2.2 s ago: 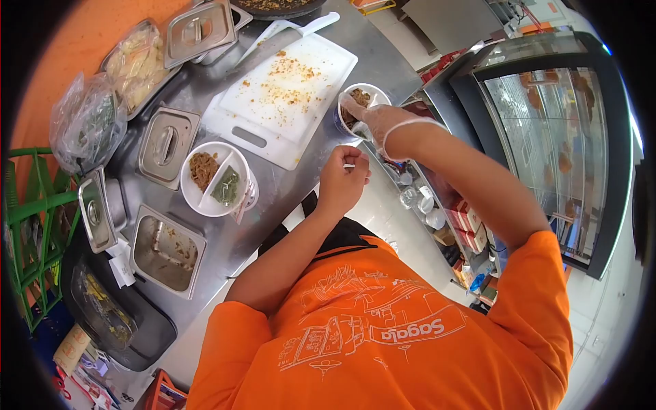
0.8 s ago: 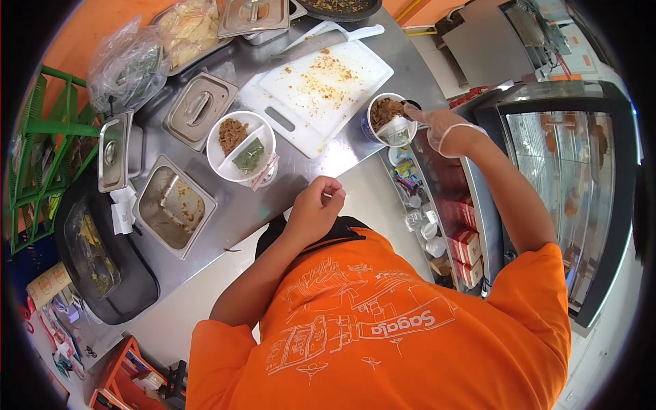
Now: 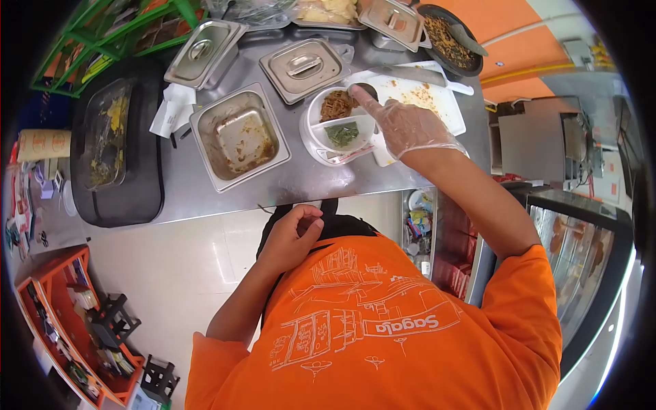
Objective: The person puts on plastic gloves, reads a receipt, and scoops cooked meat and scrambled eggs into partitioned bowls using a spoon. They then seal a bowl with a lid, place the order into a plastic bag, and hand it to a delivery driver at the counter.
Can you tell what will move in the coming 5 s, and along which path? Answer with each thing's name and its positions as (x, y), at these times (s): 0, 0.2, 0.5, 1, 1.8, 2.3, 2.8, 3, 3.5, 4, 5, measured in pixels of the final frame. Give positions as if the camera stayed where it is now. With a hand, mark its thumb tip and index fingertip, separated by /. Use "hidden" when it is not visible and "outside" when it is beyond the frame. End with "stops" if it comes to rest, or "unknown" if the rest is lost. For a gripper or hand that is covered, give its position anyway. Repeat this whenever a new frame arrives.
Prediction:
black long-handled spoon: (369, 94) (363, 94) (348, 105) (346, 105) (352, 102) (327, 96) (242, 138) stops
left hand: (321, 224)/(319, 216) (314, 222)/(312, 215) (315, 202)/(313, 194) (312, 198)/(309, 191) (298, 233)/(295, 225) (292, 246)/(288, 239) (279, 231)/(277, 225) (323, 224)/(320, 216) (385, 211)/(377, 204) (255, 203)/(254, 194) (312, 141)/(303, 137)
right hand: (395, 122)/(364, 90) (398, 119)/(376, 86) (378, 119)/(363, 98) (374, 116)/(366, 102) (390, 119)/(376, 106) (359, 124)/(351, 106) (380, 167)/(375, 149) (470, 195)/(478, 187) (457, 190)/(453, 170) (332, 201)/(321, 188) (371, 129)/(371, 122)

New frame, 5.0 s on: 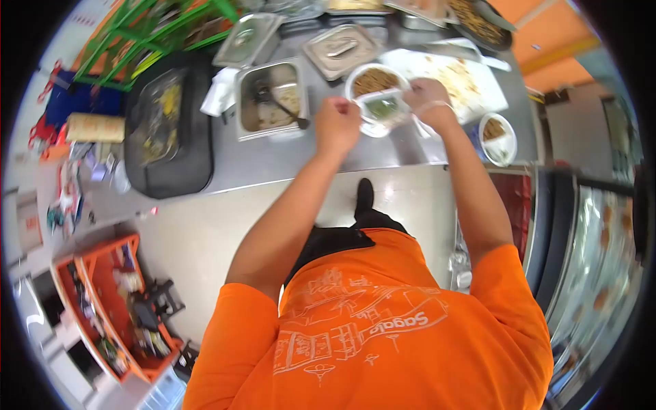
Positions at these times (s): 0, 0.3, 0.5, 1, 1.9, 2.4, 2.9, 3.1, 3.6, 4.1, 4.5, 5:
partitioned bowl with meat and green packet: (378, 93) (339, 161) (320, 143) (320, 143) (320, 143) (320, 143) (320, 143) (320, 143) (320, 143) hidden hidden hidden
white printed receipt: (215, 100) (215, 100) (215, 100) (221, 97) (134, 156) (123, 162) (124, 162) (121, 163) (118, 168) (127, 188) (126, 200) (131, 208)
left hand: (352, 106)/(344, 105) (321, 178)/(318, 178) (294, 176)/(294, 176) (224, 114)/(217, 112) (109, 178)/(116, 167) (97, 182)/(105, 170) (93, 174)/(103, 163) (91, 176)/(100, 164) (87, 183)/(97, 169) (94, 197)/(106, 184) (100, 204)/(110, 190) (99, 206)/(111, 190)
right hand: (407, 95)/(408, 91) (362, 138)/(362, 135) (356, 119)/(358, 113) (343, 163)/(357, 151) (315, 168)/(324, 159) (311, 167)/(319, 157) (264, 175)/(273, 161) (236, 178)/(241, 163) (207, 187)/(207, 172) (108, 207)/(116, 164) (113, 210)/(107, 185) (115, 213)/(110, 190)

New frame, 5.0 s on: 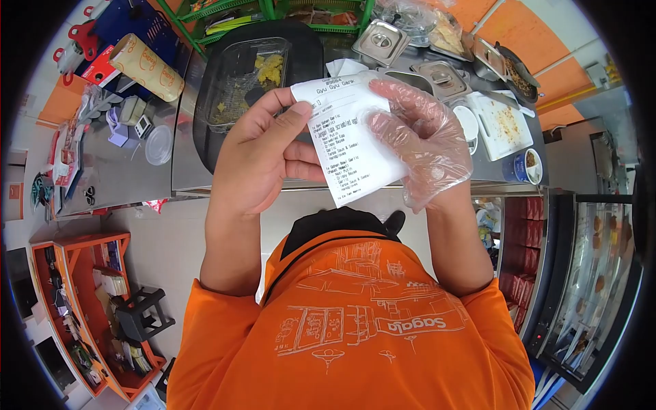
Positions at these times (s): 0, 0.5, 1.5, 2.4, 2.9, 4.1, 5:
white printed receipt: (348, 135) (361, 135) (360, 77) (417, 33) (407, 37) (328, 119) (328, 119)
black mesh food cover: (254, 94) (261, 99) (258, 92) outside outside (232, 56) (232, 56)
plastic-wrapped tray of scrambled eggs: (246, 83) (246, 83) (246, 83) (246, 83) (246, 83) (233, 120) (236, 122)
dark grey measuring scoop: hidden (261, 93) (261, 93) (261, 93) (261, 93) (223, 131) (213, 135)
left hand: (298, 103)/(313, 98) (212, 167)/(211, 168) (206, 164)/(213, 158) (126, 1)/outside outside (222, 125)/(211, 101) (216, 121)/(203, 100)
right hand: (372, 123)/(369, 90) (385, 117)/(385, 86) (380, 44)/(377, 27) (447, 11)/(451, 1) (432, 9)/outside (246, 158)/(253, 155) (242, 156)/(245, 153)

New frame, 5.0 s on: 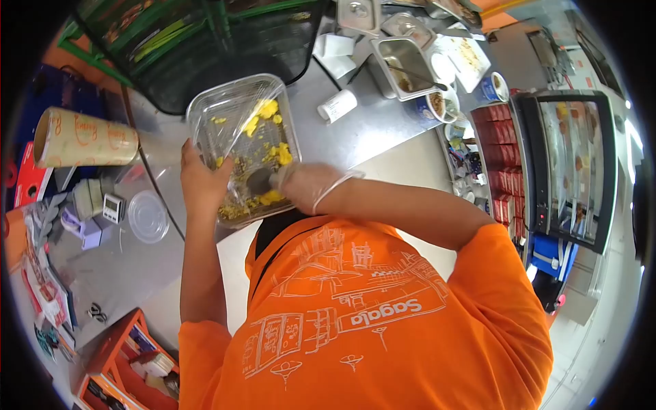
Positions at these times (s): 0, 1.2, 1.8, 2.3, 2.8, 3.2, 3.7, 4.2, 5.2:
plastic-wrapped tray of scrambled eggs: (244, 149) (253, 151) (253, 153) (253, 148) (256, 147) (257, 135) (257, 135) (257, 135) (261, 142)
dark grey measuring scoop: (260, 181) (288, 185) (292, 186) (282, 184) (310, 152) (467, 102) (460, 98) (451, 97) (468, 90)
left hand: (226, 158)/(190, 141) (225, 164)/(200, 145) (251, 191)/(209, 158) (289, 216)/(229, 166) (245, 180)/(218, 162) (431, 142)/(431, 127) (460, 120)/(461, 115) (455, 119)/(459, 117) (352, 150)/(343, 125)
right hand: (286, 184)/(283, 179) (317, 199)/(319, 199) (314, 184)/(318, 183) (308, 178)/(310, 184) (355, 155)/(338, 161) (481, 121)/(471, 119) (477, 112)/(468, 110) (471, 120)/(466, 107) (475, 108)/(468, 105)

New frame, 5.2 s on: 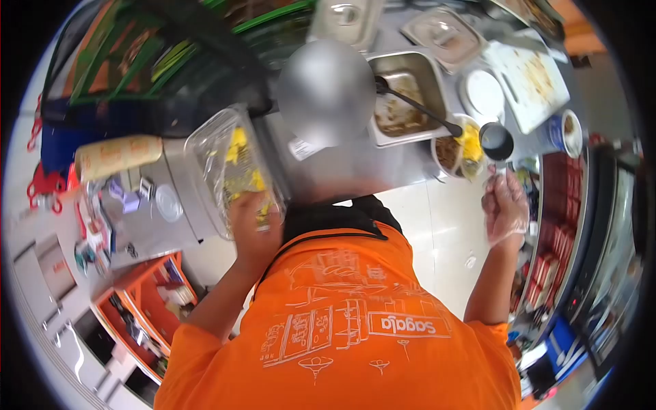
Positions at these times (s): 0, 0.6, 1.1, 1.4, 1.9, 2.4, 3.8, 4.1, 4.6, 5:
black mesh food cover: (154, 67) (154, 67) (154, 67) (154, 67) (154, 67) (154, 67) (125, 133) (223, 133) (216, 137) (218, 132)
plastic-wrapped tray of scrambled eggs: (234, 172) (234, 172) (232, 170) (234, 171) (235, 171) (232, 172) (222, 135) (225, 131) stops
dark grey measuring scoop: (496, 142) (229, 195) (229, 195) (229, 195) (229, 195) (229, 195) hidden hidden hidden hidden
left hand: (278, 212)/(262, 191) (231, 240)/(222, 234) (235, 238)/(237, 236) (233, 236)/(238, 233) (233, 235)/(237, 232) (235, 237)/(236, 234) (230, 197)/(229, 197) (201, 218)/(209, 204) (215, 216)/(202, 215) (328, 237)/(324, 222)
right hand: (493, 176)/(487, 167) (346, 202)/(346, 195) (468, 148)/(461, 128) (467, 141)/(462, 127) (455, 142)/(459, 135) (453, 142)/(452, 132) (112, 260)/(75, 254) (263, 220)/(226, 235) (276, 238)/(249, 229) (475, 204)/(480, 195)

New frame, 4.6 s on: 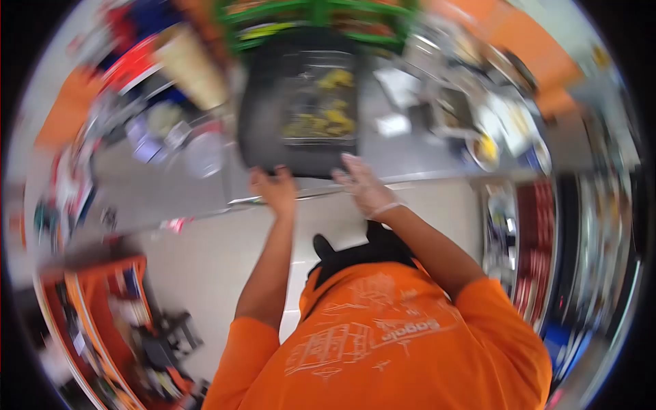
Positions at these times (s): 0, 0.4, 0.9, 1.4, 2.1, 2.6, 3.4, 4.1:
white printed receipt: (392, 125) (392, 125) (392, 125) (388, 119) (407, 130) stops
left hand: (280, 169)/(256, 170) (403, 198)/(399, 186) (456, 155)/(446, 148) (406, 116)/(381, 114) (433, 144)/(428, 144) (447, 171)/(444, 169) (476, 227)/(469, 222) (484, 166)/(475, 165)
right hand: (357, 192)/(338, 175) (495, 183)/(496, 180) (492, 159)/(485, 163) (500, 155)/(496, 158) (504, 163)/(498, 166) (541, 189)/(546, 184) (550, 164)/(548, 162) (539, 170)/(536, 167)

